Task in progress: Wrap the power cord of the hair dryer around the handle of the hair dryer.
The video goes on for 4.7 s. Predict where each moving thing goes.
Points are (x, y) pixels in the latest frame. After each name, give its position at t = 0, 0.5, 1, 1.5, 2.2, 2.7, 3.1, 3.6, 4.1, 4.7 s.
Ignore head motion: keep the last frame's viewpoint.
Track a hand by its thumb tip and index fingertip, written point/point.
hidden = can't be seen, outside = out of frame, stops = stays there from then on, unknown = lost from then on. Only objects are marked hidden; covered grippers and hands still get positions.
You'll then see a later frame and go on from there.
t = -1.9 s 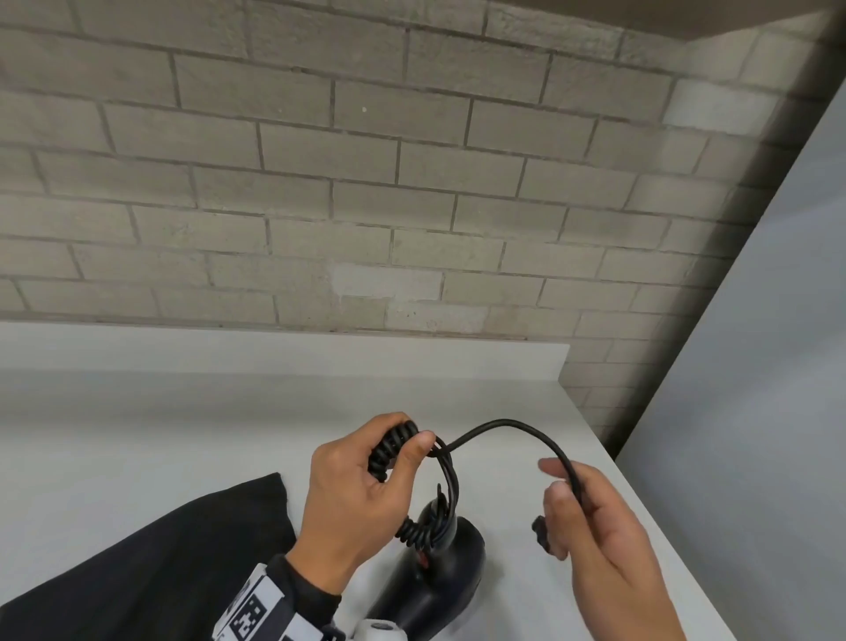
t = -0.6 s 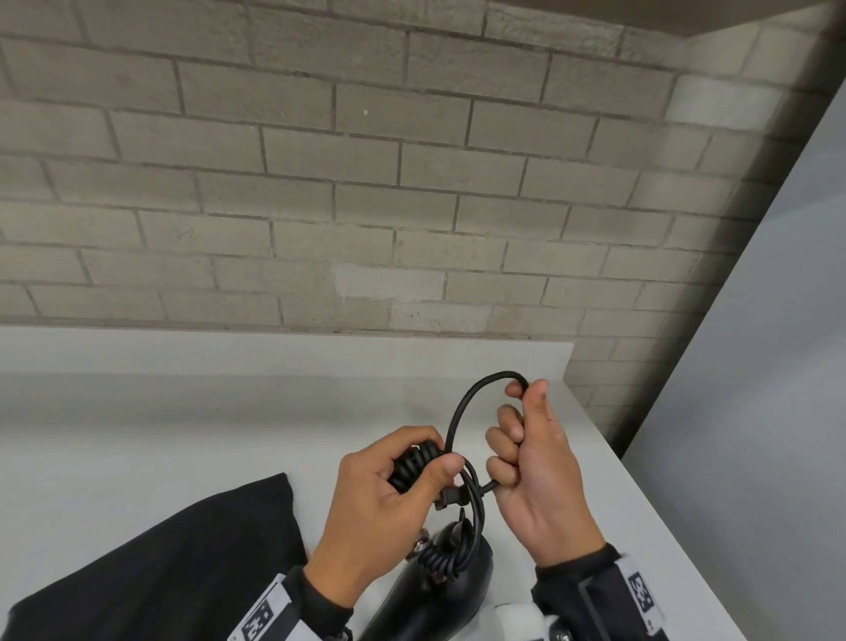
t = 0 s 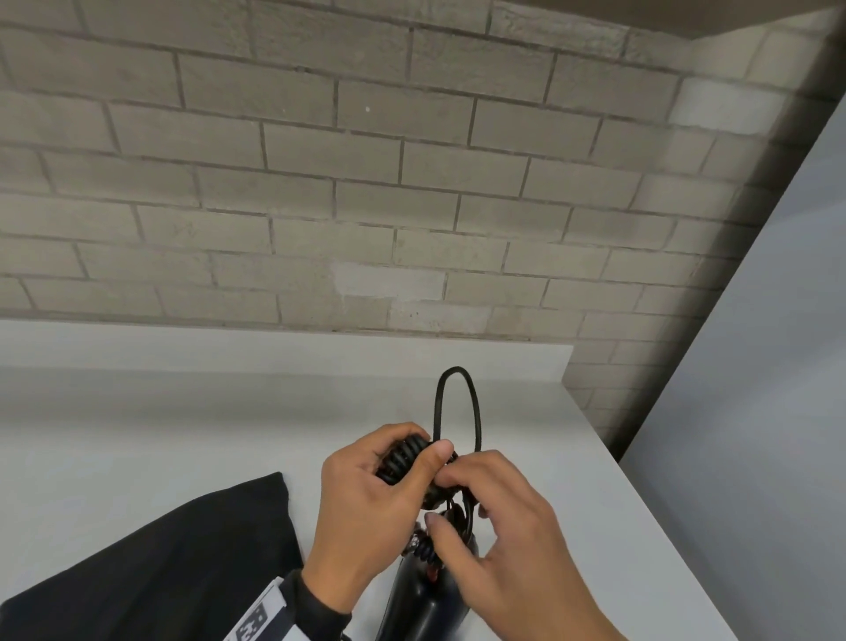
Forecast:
black hair dryer: (426, 597) (414, 606) (427, 592) (426, 597) (427, 609) (440, 623) (439, 619) (437, 627) (436, 626) (430, 625)
black coiled power cord: (426, 469) (414, 472) (417, 484) (421, 490) (430, 500) (443, 508) (440, 506) (437, 523) (433, 509) (428, 494)
left hand: (447, 450)/(441, 452) (441, 448)/(428, 453) (426, 447)/(406, 454) (440, 466)/(410, 398) (439, 471)/(443, 452) (492, 531)/(463, 486) (469, 496)/(439, 502) (466, 490)/(447, 492) (470, 494)/(458, 475) (455, 472)/(444, 465)
right hand: (429, 523)/(430, 490) (424, 524)/(434, 500) (589, 486)/(560, 427) (606, 454)/(575, 410) (710, 353)/(690, 325) (645, 230)/(622, 236) (584, 328)/(583, 324) (470, 487)/(455, 487) (452, 517)/(432, 509) (415, 565)/(464, 477)

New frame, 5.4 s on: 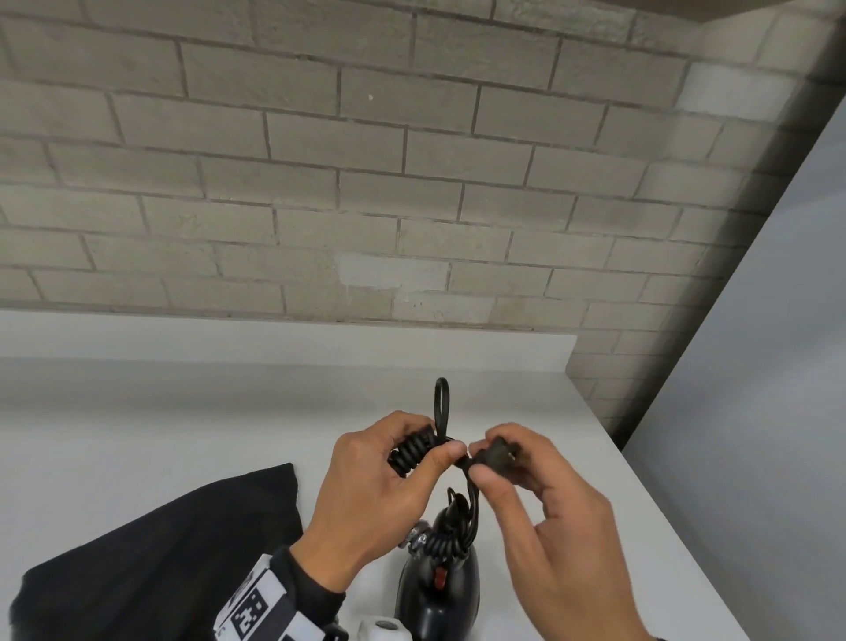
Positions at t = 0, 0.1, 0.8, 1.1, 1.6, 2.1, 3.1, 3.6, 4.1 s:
black hair dryer: (439, 588) (440, 589) (438, 595) (443, 600) (447, 602) (443, 607) (441, 608) stops
black coiled power cord: (434, 469) (434, 468) (430, 487) (442, 492) (447, 495) (441, 495) (434, 491) (428, 487) (421, 490)
left hand: (464, 446)/(445, 420) (462, 445)/(431, 366) (453, 460)/(448, 443) (456, 462)/(447, 457) (465, 466)/(449, 469) (465, 479)/(456, 458) (460, 478)/(455, 451) (452, 471)/(443, 449) (443, 463)/(436, 447)
right hand: (473, 467)/(478, 445) (486, 460)/(488, 438) (590, 391)/(557, 370) (608, 325)/(574, 328) (608, 278)/(577, 298) (562, 318)/(558, 329) (442, 491)/(429, 483) (443, 462)/(430, 461) (447, 484)/(418, 498)

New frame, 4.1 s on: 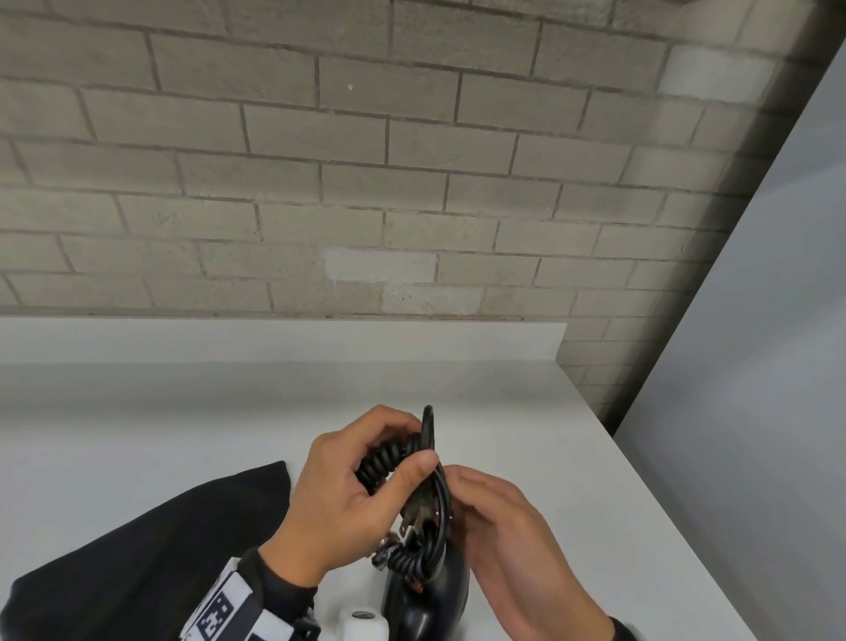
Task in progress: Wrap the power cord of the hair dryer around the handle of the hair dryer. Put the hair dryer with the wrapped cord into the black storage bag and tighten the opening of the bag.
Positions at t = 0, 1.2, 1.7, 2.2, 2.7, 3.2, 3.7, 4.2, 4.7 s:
black hair dryer: (426, 597) (429, 592) (425, 593) (412, 600) (431, 597) (466, 457) (462, 474) (462, 469) (476, 462)
black coiled power cord: (410, 482) (416, 479) (400, 468) (408, 484) (465, 489) (467, 541) (446, 592) (424, 633) (445, 626)
left hand: (430, 454)/(424, 438) (454, 481)/(442, 456) (448, 492)/(441, 441) (471, 428)/(450, 401) (485, 395)/(492, 426) (417, 462)/(429, 525) (436, 539)/(453, 561) (424, 598)/(428, 559) (382, 604)/(368, 570)
right hand: (436, 475)/(407, 490) (512, 370)/(489, 397) (521, 495)/(494, 488) (416, 619)/(440, 535) (392, 557)/(402, 493) (442, 516)/(461, 478) (460, 555)/(445, 519) (454, 511)/(424, 548) (453, 542)/(451, 541)

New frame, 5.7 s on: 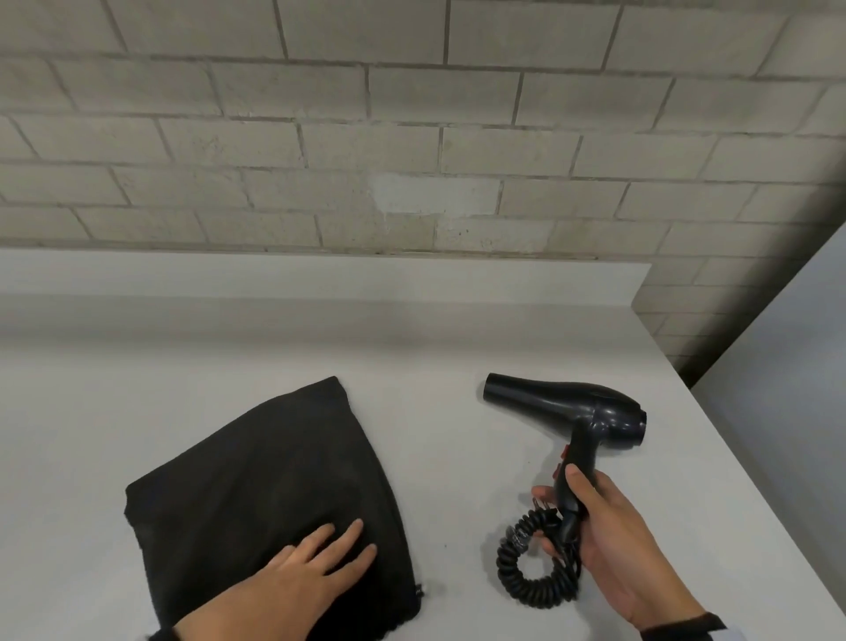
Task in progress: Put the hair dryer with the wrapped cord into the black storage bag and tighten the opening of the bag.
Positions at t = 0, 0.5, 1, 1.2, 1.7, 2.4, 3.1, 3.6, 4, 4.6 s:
black hair dryer: (582, 415) (599, 393) (593, 397) (556, 395) (509, 417) (532, 488) hidden hidden hidden hidden
black coiled power cord: (538, 560) (574, 582) (603, 622) (580, 618) (591, 632) (587, 622) (491, 534) (468, 509) (474, 516) (450, 479)
black drawstring storage bag: (271, 509) (347, 444) (352, 415) (365, 417) (405, 411) (450, 443) (453, 405) (452, 397) (451, 395) (453, 386)
left hand: (350, 608)/(395, 537) (423, 474)/(436, 461) (439, 400)/(460, 366) (451, 391)/(467, 350) (454, 374)/(491, 340) (507, 435)/(571, 426) (449, 490)/(461, 473) (447, 519)/(461, 462) (442, 501)/(470, 475) (472, 531)/(441, 490)
right hand: (568, 467)/(554, 467) (591, 484)/(584, 455) (601, 538)/(596, 478) (563, 532)/(568, 467) (545, 552)/(542, 475) (522, 486)/(513, 494) (512, 439)/(497, 445) (500, 473)/(508, 445) (492, 475)/(491, 444) (466, 461)/(471, 431)

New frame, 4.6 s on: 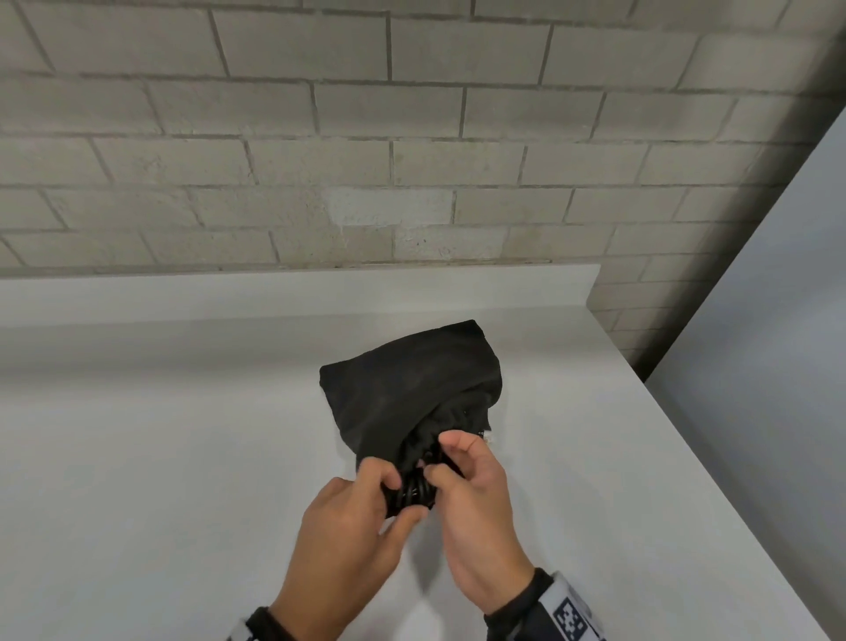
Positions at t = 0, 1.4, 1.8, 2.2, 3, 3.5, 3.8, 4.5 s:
black drawstring storage bag: (412, 397) (408, 433) (411, 431) (420, 434) (422, 442) (425, 440) (425, 438) (369, 390)
left hand: (438, 541)/(404, 503) (362, 566)/(348, 536) (383, 545)/(364, 538) (404, 555)/(391, 535) (251, 553)/(262, 552) (381, 452)/(380, 459) (398, 459)/(346, 451) (362, 422)/(340, 386)
right hand: (429, 470)/(433, 440) (471, 470)/(484, 441) (451, 515)/(455, 509) (464, 519)/(475, 506) (584, 552)/(581, 554) (461, 458)/(476, 446) (443, 469)/(484, 452) (354, 422)/(377, 386)

